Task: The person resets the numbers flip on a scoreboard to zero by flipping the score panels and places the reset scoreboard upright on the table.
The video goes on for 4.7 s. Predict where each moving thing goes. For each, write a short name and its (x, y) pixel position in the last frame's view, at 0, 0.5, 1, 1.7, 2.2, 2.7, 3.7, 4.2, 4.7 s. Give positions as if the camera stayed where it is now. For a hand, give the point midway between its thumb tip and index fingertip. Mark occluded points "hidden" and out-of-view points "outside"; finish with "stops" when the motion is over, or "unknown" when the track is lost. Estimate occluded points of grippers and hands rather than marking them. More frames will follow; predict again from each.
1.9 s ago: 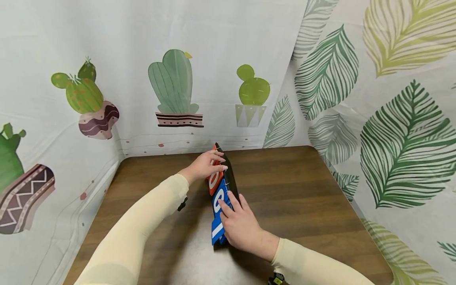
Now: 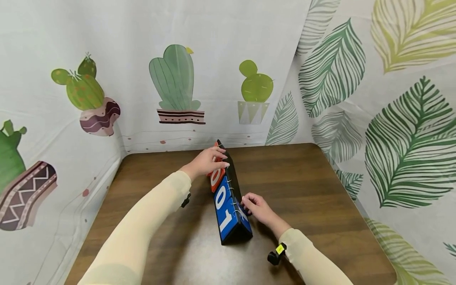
right hand: (238, 202) (239, 207) (256, 202) (262, 195) (241, 200) (223, 205) (213, 224) (211, 229) (212, 228)

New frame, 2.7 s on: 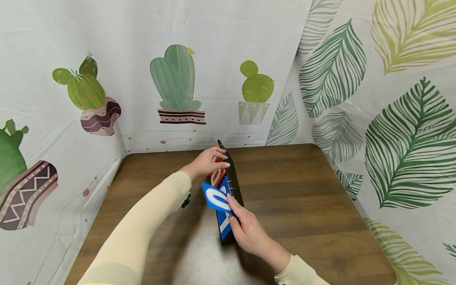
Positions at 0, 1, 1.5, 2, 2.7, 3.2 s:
right hand: (224, 205) (213, 223) (212, 229) stops

